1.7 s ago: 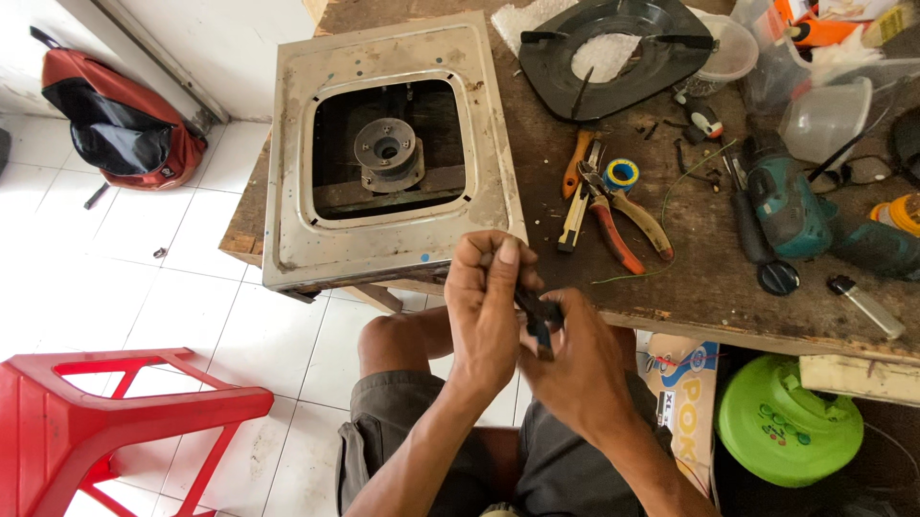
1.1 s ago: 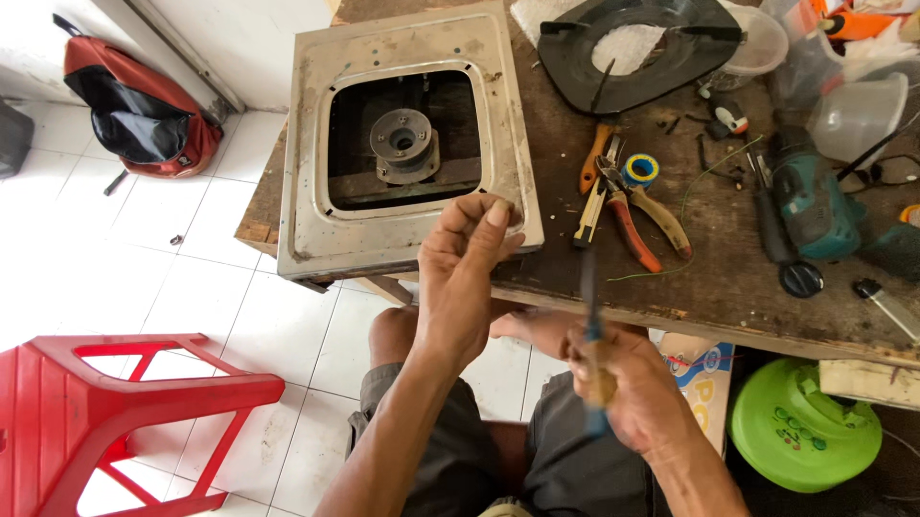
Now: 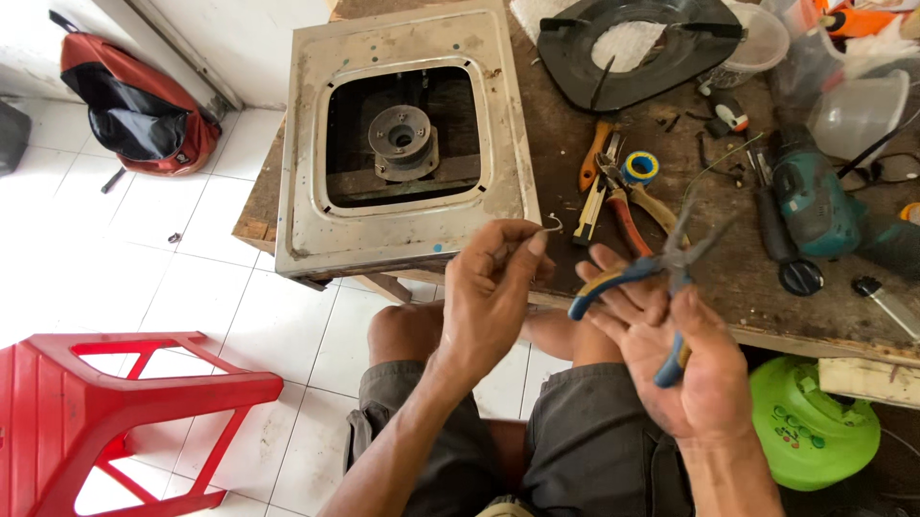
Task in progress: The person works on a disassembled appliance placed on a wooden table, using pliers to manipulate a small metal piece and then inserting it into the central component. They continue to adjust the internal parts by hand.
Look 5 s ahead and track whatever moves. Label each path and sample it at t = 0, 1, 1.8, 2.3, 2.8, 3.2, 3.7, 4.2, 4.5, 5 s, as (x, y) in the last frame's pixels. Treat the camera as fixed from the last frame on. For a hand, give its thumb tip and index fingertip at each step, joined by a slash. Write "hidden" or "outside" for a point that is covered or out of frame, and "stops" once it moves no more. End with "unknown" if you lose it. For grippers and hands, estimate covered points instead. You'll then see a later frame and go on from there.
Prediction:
blue and yellow long-nose pliers: (671, 267) (573, 271) (560, 259) (562, 278) (547, 288) (546, 289) (561, 290) (601, 257) (717, 197) (701, 200)
small bent metal wire: (552, 225) (553, 261) hidden hidden hidden hidden hidden hidden hidden hidden
left hand: (538, 242)/(545, 237) (550, 248)/(554, 250) (536, 245)/(544, 245) (539, 254)/(533, 211) (530, 259)/(543, 227) (507, 245)/(530, 229) (530, 261)/(533, 243) (542, 246)/(552, 222) (491, 255)/(501, 232) (580, 198)/(599, 119)
right hand: (683, 294)/(619, 267) (557, 297)/(561, 258) (545, 280)/(541, 280) (535, 304)/(542, 309) (530, 318)/(527, 324) (536, 313)/(521, 320) (566, 307)/(537, 322) (624, 265)/(580, 284) (690, 215)/(697, 243) (649, 202)/(680, 162)

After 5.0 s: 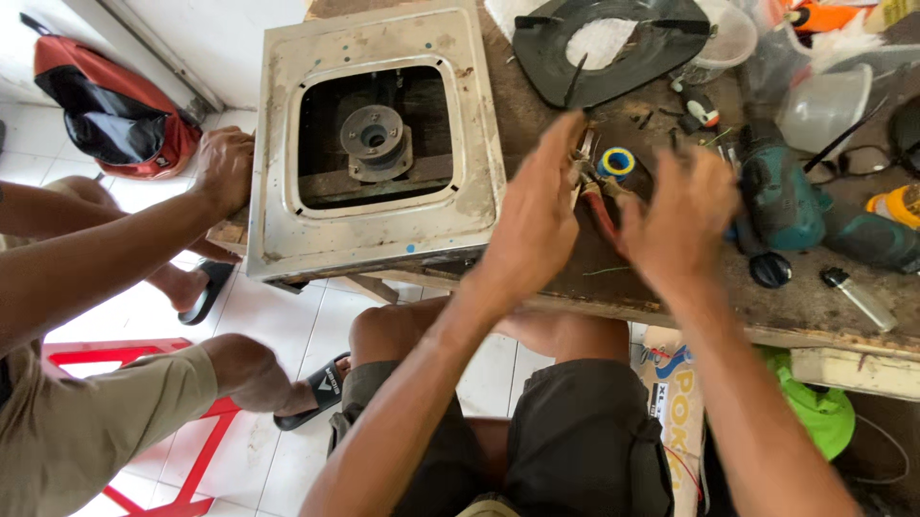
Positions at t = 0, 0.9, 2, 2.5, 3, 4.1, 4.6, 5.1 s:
blue and yellow long-nose pliers: (678, 192) (658, 195) stops
small bent metal wire: hidden hidden (421, 176) (406, 183) (393, 185) (393, 193) stops
square metal gas stove body: (375, 138) (365, 152) (367, 166) stops
left hand: (554, 192)/(571, 112) (511, 248)/(461, 165) (380, 207)/(379, 174) (399, 193)/(397, 167) (380, 190)/(373, 162) (365, 218)/(374, 205) (365, 216)/(376, 198) (366, 217)/(377, 197)
right hand: (627, 195)/(657, 155) (559, 216)/(566, 198) (420, 186)/(409, 156) (404, 191)/(397, 160) (407, 186)/(392, 165) (412, 194)/(413, 187) stops

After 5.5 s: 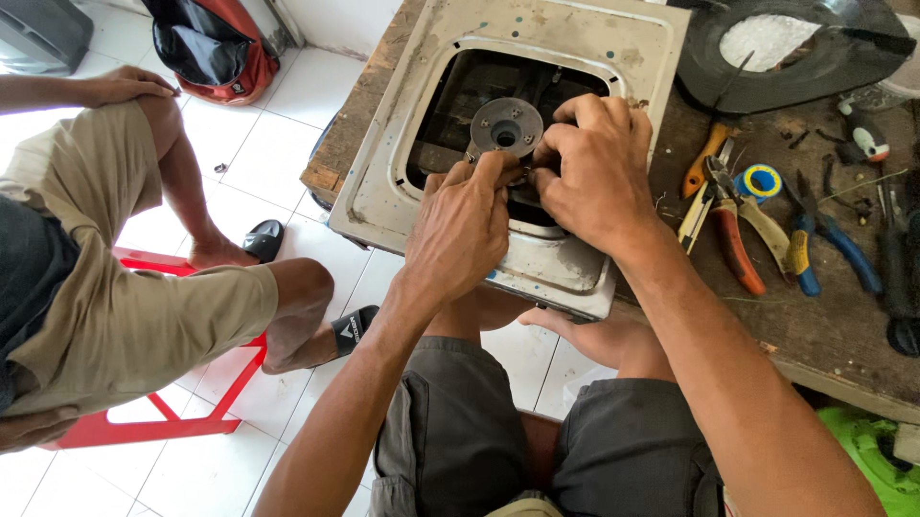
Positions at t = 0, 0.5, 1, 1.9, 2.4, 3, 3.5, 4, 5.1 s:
left hand: (498, 195)/(513, 172) (498, 199)/(515, 171) (502, 195)/(517, 163) (506, 198)/(525, 159) (509, 192)/(518, 160) (507, 183)/(513, 150) (508, 187)/(521, 145) (517, 177)/(524, 138) (505, 175)/(504, 131)
right hand: (538, 173)/(540, 162) (543, 171)/(536, 167) (539, 171)/(534, 178) (540, 179)/(536, 182) (537, 177)/(536, 176) (540, 177)/(532, 171) (549, 177)/(539, 177) (527, 185)/(542, 151) (524, 182)/(530, 178)

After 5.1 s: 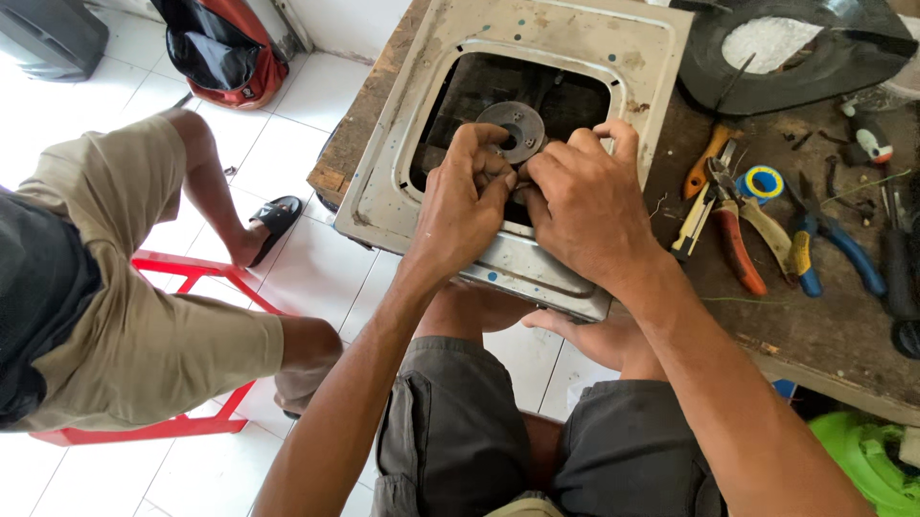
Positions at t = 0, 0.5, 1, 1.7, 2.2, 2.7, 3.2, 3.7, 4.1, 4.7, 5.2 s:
left hand: (507, 179)/(505, 136) (507, 175)/(502, 133) (506, 178)/(502, 136) (497, 198)/(505, 152) stops
right hand: (525, 185)/(531, 182) (529, 187)/(536, 179) (518, 181)/(526, 174) (543, 180)/(545, 172) (541, 176)/(541, 174) (542, 177)/(541, 174) (544, 176)/(546, 171) (537, 181)/(535, 178) (543, 180)/(537, 179) (545, 172)/(538, 170) (539, 178)/(535, 183)

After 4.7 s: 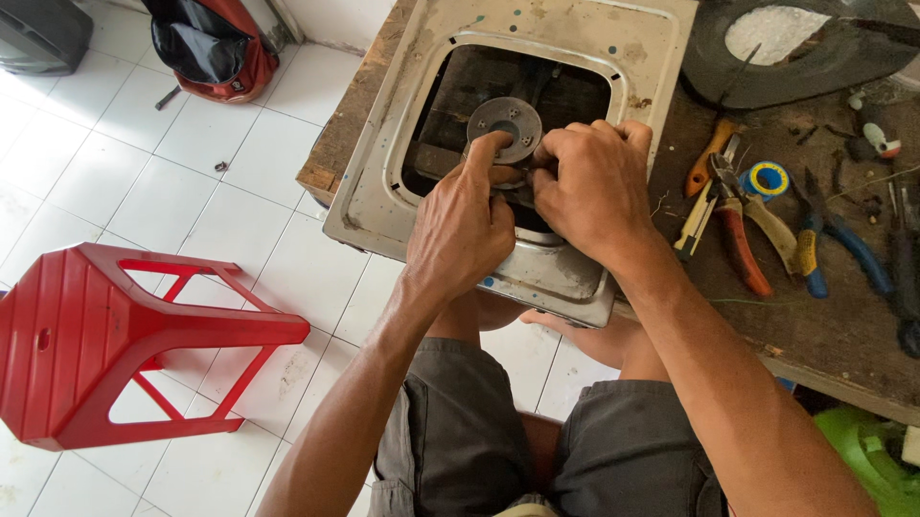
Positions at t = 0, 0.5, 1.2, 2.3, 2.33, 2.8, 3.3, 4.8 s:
left hand: (499, 205)/(511, 137) (495, 204)/(509, 137) (493, 206)/(505, 137) (498, 212)/(511, 136) (499, 211)/(512, 136) (499, 208)/(509, 132) (490, 204)/(498, 139) (501, 173)/(484, 98)
right hand: (542, 170)/(536, 168) (536, 176)/(532, 181) (539, 174)/(537, 171) (539, 177)/(537, 180) (538, 178)/(537, 180) (536, 178)/(537, 174) (534, 171)/(544, 184) (526, 178)/(531, 175)

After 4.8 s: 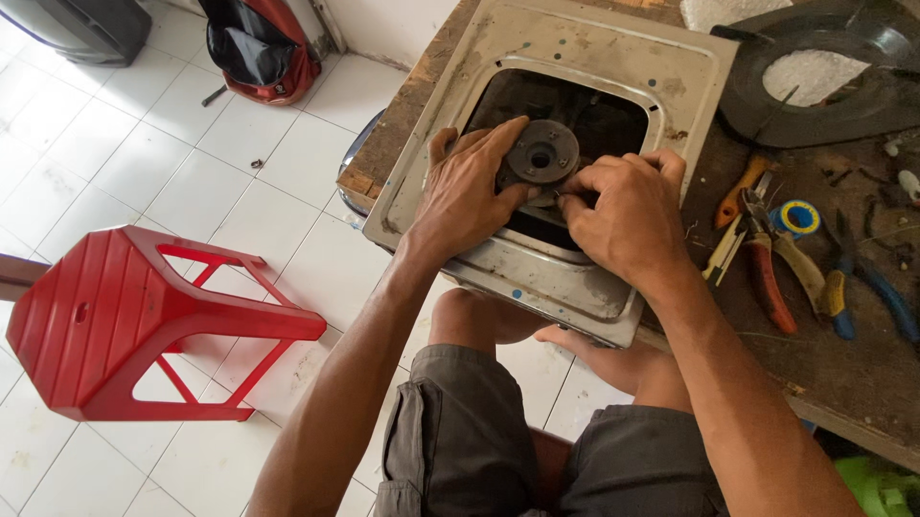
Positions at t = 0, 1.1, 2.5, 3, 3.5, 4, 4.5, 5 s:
small bent metal wire: (556, 192) (605, 214) (601, 271) (592, 251) (576, 218) (570, 207) (575, 191) (566, 182)
left hand: (535, 191)/(525, 119) (590, 212)/(594, 219) (598, 274)/(587, 275) (575, 223)/(570, 239) (570, 205)/(561, 224) (560, 197)/(556, 216) (538, 170)/(543, 149) (537, 183)/(535, 139)
right hand: (559, 197)/(564, 194) (599, 216)/(603, 179) (598, 275)/(610, 283) (583, 254)/(589, 243) (581, 219)/(585, 216) (572, 210)/(580, 210) (589, 189)/(593, 182) (577, 193)/(585, 193)

